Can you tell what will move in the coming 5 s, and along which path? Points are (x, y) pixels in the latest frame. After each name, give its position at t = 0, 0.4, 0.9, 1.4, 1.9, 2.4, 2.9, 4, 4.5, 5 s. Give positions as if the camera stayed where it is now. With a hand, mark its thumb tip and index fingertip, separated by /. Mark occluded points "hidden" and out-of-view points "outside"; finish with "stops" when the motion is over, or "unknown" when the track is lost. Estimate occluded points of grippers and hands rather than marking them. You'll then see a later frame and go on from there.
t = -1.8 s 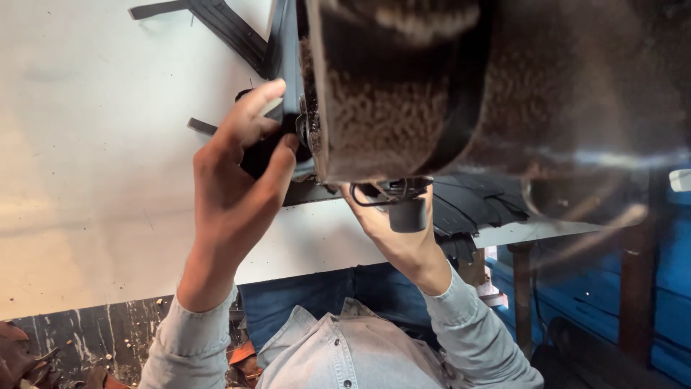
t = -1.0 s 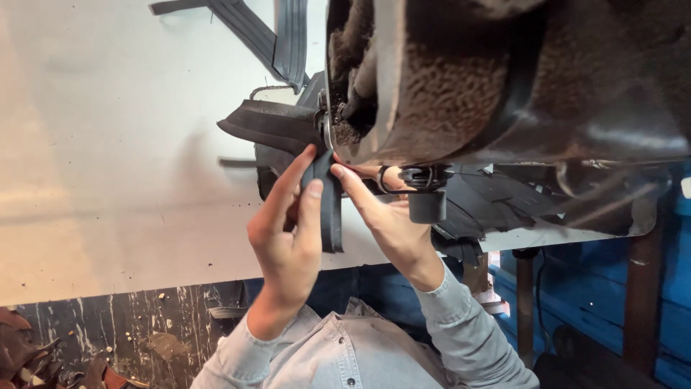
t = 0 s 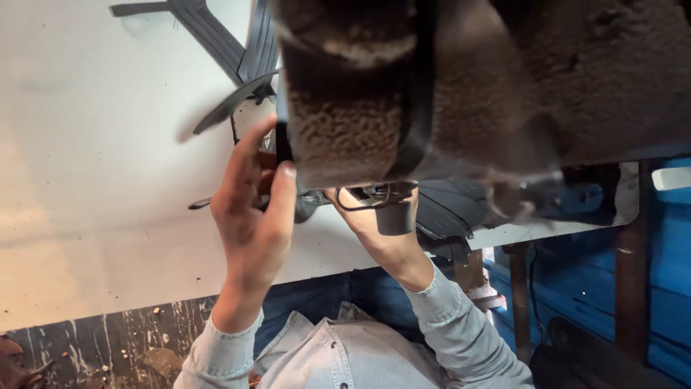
dark grey V-shaped leather strap piece: (274, 117) (242, 104) (251, 97) (254, 111) (304, 222) (300, 227) (300, 218) (291, 194) (282, 159) (258, 71)
left hand: (288, 169)/(271, 121) (280, 142)/(262, 121) (274, 134)/(262, 111) (262, 129)/(272, 82) (294, 194)/(280, 148) (294, 203)/(276, 157) (297, 223)/(283, 175) (284, 193)/(264, 153) (288, 206)/(280, 170) (276, 154)/(272, 119)
right hand: (326, 183)/(327, 166) (359, 175)/(358, 169) (377, 170)/(375, 171) (384, 197)/(392, 180) (328, 257)/(334, 234) (338, 248)/(338, 232) (343, 231)/(337, 209) (317, 220)/(330, 173) (315, 216)/(327, 167) (350, 218)/(370, 189)

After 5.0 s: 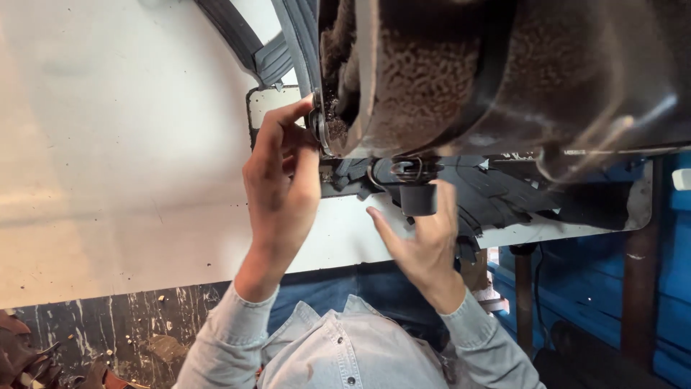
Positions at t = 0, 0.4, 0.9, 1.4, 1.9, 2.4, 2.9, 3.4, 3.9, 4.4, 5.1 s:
dark grey V-shaped leather strap piece: (303, 59) (227, 138) stops
dark grey V-shaped leather strap piece: hidden hidden hidden hidden hidden (344, 239) (325, 228) (318, 207) (317, 173) (309, 175) (309, 139)
stack of dark leather pieces: (480, 189) (468, 189) (463, 187) (471, 184) (462, 179) (464, 199) stops
left hand: (307, 143)/(306, 109) (238, 165)/(209, 143) (243, 166)/(214, 145) (245, 172)/(220, 150) (244, 180)/(223, 160) (341, 226)/(333, 187) (315, 187)/(302, 156) (309, 225)/(294, 185) (306, 186)/(290, 149) (302, 180)/(278, 141) (304, 183)/(293, 151)
right hand: (373, 208)/(394, 180) (491, 192)/(502, 161) (452, 196)/(489, 167) (468, 223)/(500, 171) (459, 214)/(484, 196) (346, 302)/(351, 277) (343, 265)/(344, 254) (348, 233)/(346, 221) (355, 178)/(349, 161) (329, 197)/(335, 164) (338, 178)/(339, 159)

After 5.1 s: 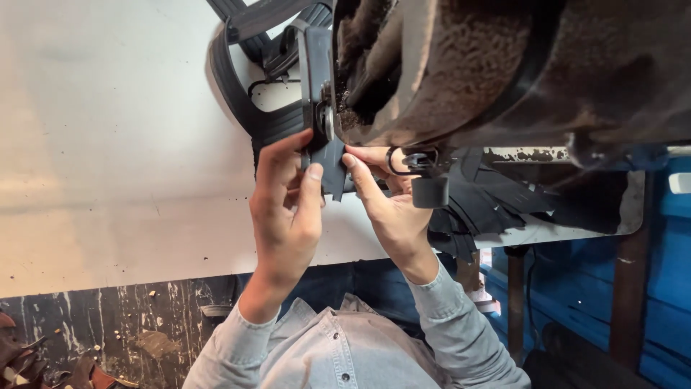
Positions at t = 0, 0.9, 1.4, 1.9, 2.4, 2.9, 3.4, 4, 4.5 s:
dark grey V-shaped leather strap piece: (322, 124) (307, 115) (301, 150) (306, 161) (325, 195) (323, 172) (309, 145) (310, 135) (319, 152)
left hand: (316, 169)/(306, 135) (300, 116)/(305, 109) (307, 139)/(311, 123) (290, 168)/(286, 126) (320, 236)/(298, 195) (316, 203)/(300, 158) (308, 142)/(302, 93) (310, 142)/(312, 122) (323, 223)/(297, 169)
right hand: (350, 165)/(351, 146) (389, 178)/(378, 167) (394, 190)/(378, 189) (369, 183)/(362, 165) (344, 165)/(341, 144) (349, 163)/(346, 160) (350, 169)/(346, 158) (377, 162)/(404, 151) (346, 171)/(342, 153)

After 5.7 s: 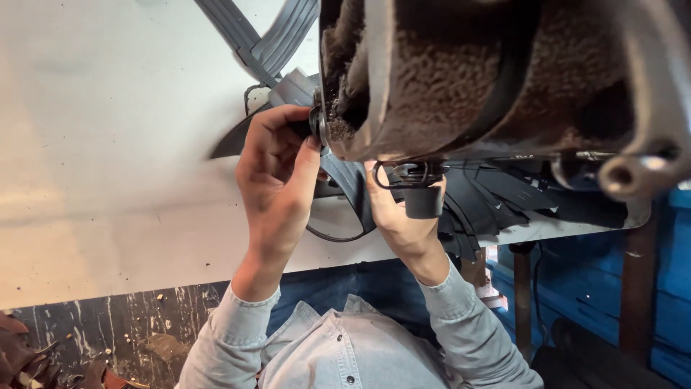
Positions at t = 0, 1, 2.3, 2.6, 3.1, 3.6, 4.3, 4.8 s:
dark grey V-shaped leather strap piece: (324, 151) (315, 124) (328, 210) (324, 189) (334, 171) (333, 178) (313, 65) (284, 78)
left hand: (318, 137)/(306, 116) (279, 130)/(261, 118) (319, 193)/(304, 149) (319, 202)/(307, 161) (310, 146)/(311, 128) (320, 221)/(315, 187) (320, 141)/(316, 112) (353, 242)/(355, 225)
right hand: (364, 166)/(363, 167) (358, 210)/(372, 185) (361, 231)/(359, 213) (364, 198)/(362, 180) (376, 174)/(370, 171) (343, 214)/(357, 166) (452, 188)/(483, 162) (351, 270)/(357, 260)

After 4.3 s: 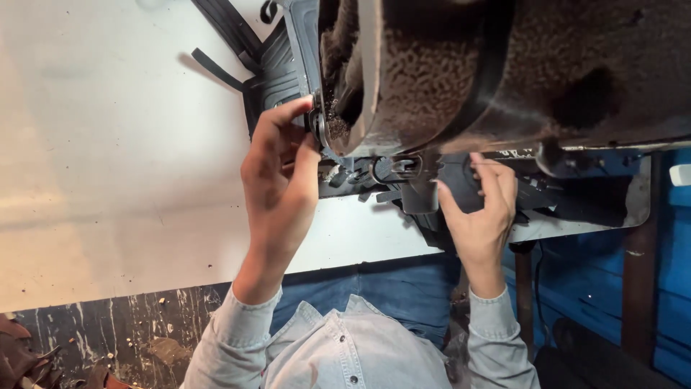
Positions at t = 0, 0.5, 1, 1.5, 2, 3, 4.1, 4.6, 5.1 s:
dark grey V-shaped leather strap piece: (306, 59) (276, 69) stops
dark grey V-shaped leather strap piece: hidden (353, 212) (325, 209) (322, 202) (321, 168) (317, 166) (294, 48) (286, 54) (284, 156)
left hand: (315, 136)/(310, 107) (348, 235)/(350, 218) (311, 187)/(304, 154) (310, 195)/(291, 156) (315, 196)/(295, 163) (309, 200)/(293, 160) (310, 94)/(324, 95) (315, 94)/(338, 75) (278, 136)/(284, 117)
right hand: (446, 182)/(476, 156) (348, 264)/(354, 255) (337, 261)/(339, 252) (348, 235)/(348, 225) (358, 182)/(355, 167) (334, 207)/(343, 163) (318, 319)/(355, 313) unknown

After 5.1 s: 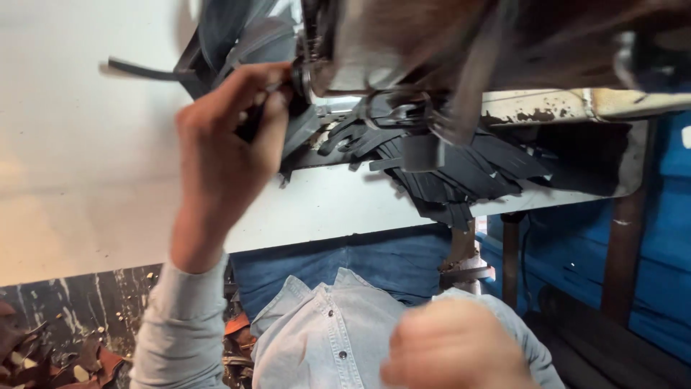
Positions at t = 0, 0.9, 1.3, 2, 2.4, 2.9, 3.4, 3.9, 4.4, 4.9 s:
dark grey V-shaped leather strap piece: (289, 119) (313, 167) (314, 155) (295, 87) (285, 65) (308, 118) (313, 106) (295, 41) (278, 41) (296, 51)
left hand: (283, 96)/(291, 74) (306, 191)/(281, 146) (310, 194)/(286, 146) (297, 92)/(285, 28) (294, 95)/(287, 63) (309, 178)/(287, 133) (310, 182)/(287, 132) (309, 109)/(291, 60) (307, 89)/(295, 61) (293, 90)/(311, 11)

